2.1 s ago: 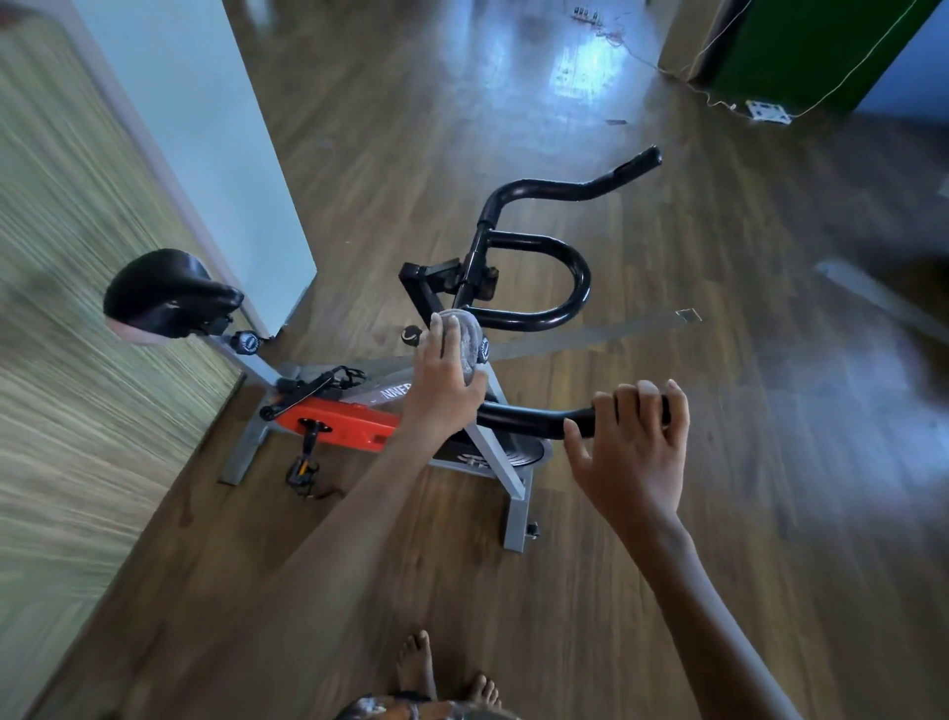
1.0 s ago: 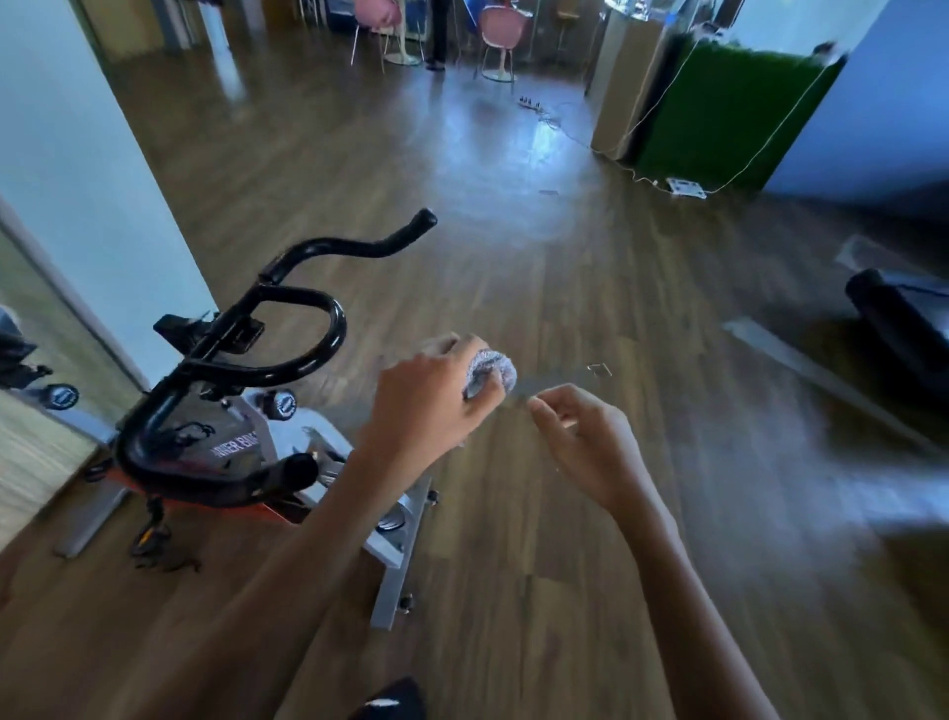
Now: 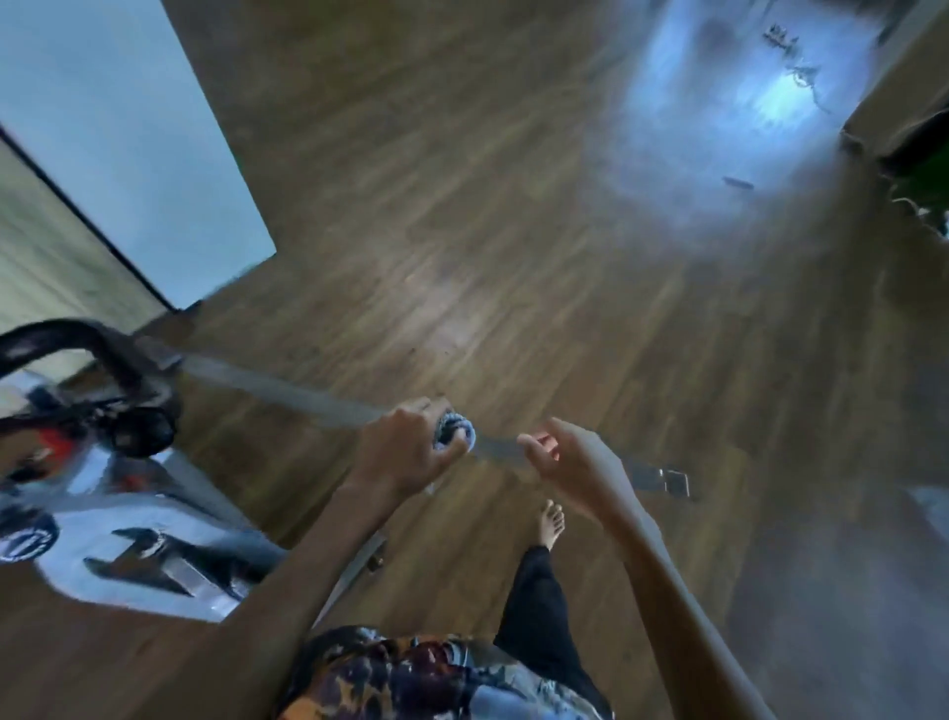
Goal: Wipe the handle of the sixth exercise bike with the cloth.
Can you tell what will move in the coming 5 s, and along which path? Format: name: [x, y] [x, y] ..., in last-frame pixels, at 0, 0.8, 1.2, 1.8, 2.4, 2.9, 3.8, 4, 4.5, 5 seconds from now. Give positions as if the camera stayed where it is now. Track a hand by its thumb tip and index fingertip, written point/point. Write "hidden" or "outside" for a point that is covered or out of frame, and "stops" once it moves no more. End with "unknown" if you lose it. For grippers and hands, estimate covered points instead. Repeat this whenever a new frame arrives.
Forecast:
gray cloth: [454, 432] [336, 329] [281, 407] [95, 387] [97, 397] [150, 399] [170, 435] [177, 425] [147, 421] [158, 364]
left hand: [465, 429]/[449, 425] [328, 313]/[323, 336] [271, 399]/[274, 430] [108, 351]/[85, 397] [108, 405]/[114, 404] [63, 424]/[120, 408] [149, 401]/[125, 407] [137, 372]/[137, 402] [141, 389]/[106, 403] [177, 373]/[149, 367]
right hand: [521, 436]/[529, 448] [337, 286]/[346, 286] [255, 314]/[263, 333] [110, 360]/[127, 393] [106, 369]/[133, 382] [99, 375]/[126, 394] [106, 350]/[103, 391] [111, 354]/[111, 388] [118, 338]/[121, 385] [132, 332]/[149, 350]

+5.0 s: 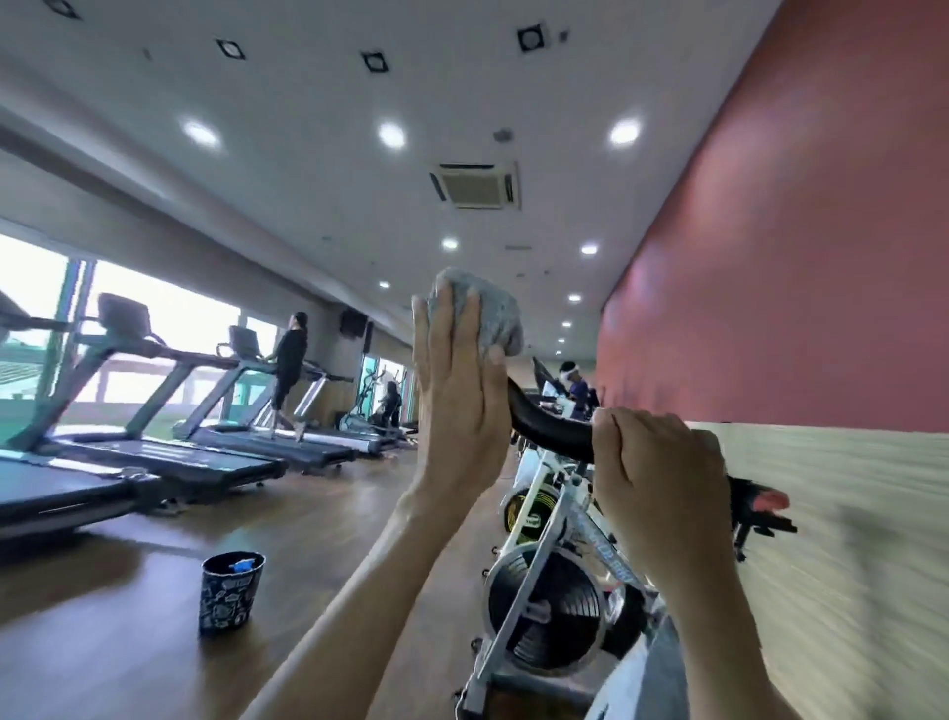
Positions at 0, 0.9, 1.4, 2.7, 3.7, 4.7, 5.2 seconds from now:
gray cloth: [483, 312] [482, 354] [460, 345] [535, 459] [582, 426] [683, 463] [699, 461]
left hand: [490, 347]/[469, 289] [508, 383]/[450, 339] [493, 372]/[438, 336] [493, 392]/[514, 358] [506, 398]/[518, 373] [598, 439]/[607, 393] [638, 450]/[641, 401]
right hand: [613, 413]/[613, 456] [603, 417]/[611, 467] [592, 414]/[601, 465] [556, 445]/[556, 413] [580, 435]/[609, 392] [720, 479]/[739, 433] [725, 489]/[737, 442]

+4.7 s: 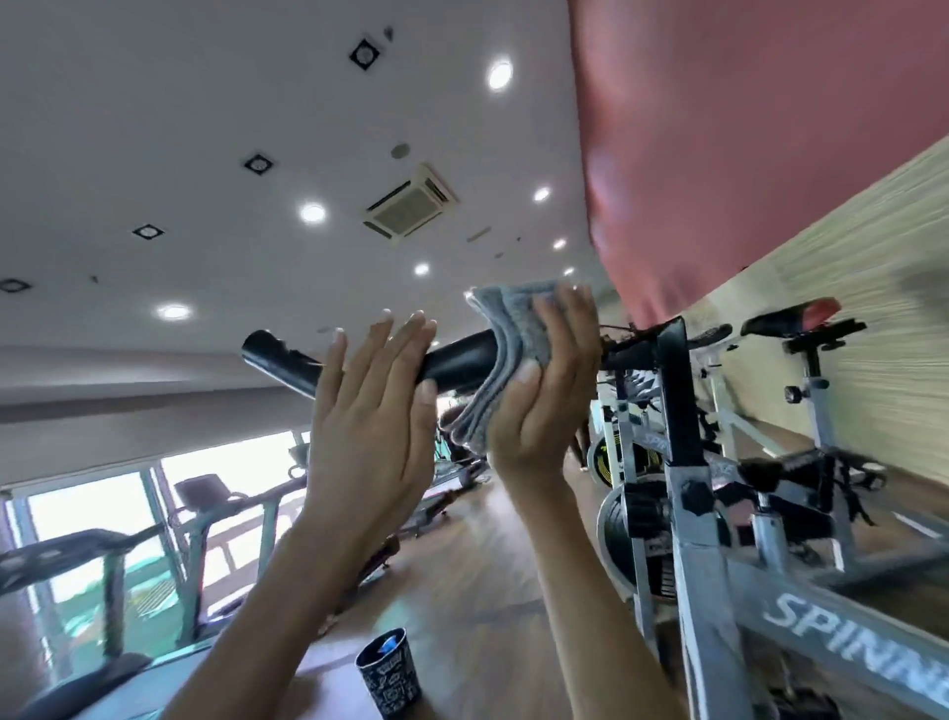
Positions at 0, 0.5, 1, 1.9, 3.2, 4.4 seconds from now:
gray cloth: [509, 349] [531, 337] [576, 344] [439, 350] [371, 409] [545, 362]
left hand: [414, 376]/[422, 327] [443, 365]/[447, 315] [445, 365]/[452, 315] [338, 367]/[360, 335] [308, 355]/[338, 375] [395, 345]/[406, 393]
right hand: [543, 343]/[549, 287] [571, 348]/[575, 294] [594, 352]/[617, 305] [441, 364]/[453, 304] [368, 379]/[408, 404] [543, 325]/[595, 301]

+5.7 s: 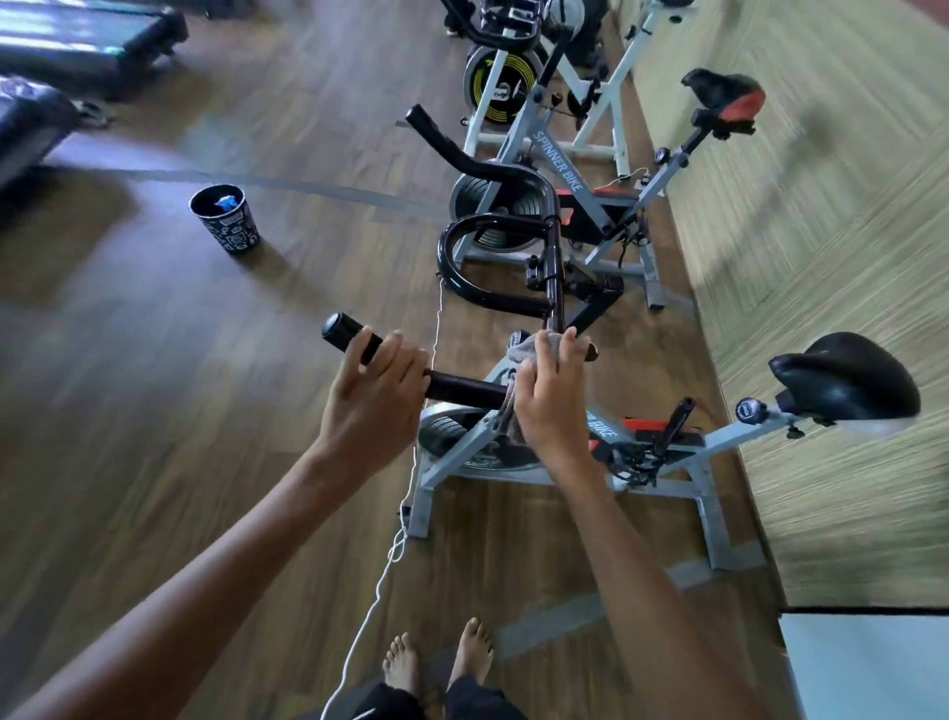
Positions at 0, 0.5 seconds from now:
gray cloth: [526, 364] [480, 403]
left hand: [414, 373]/[410, 360] [381, 433]/[391, 403]
right hand: [531, 361]/[540, 342] [483, 401]/[492, 380]

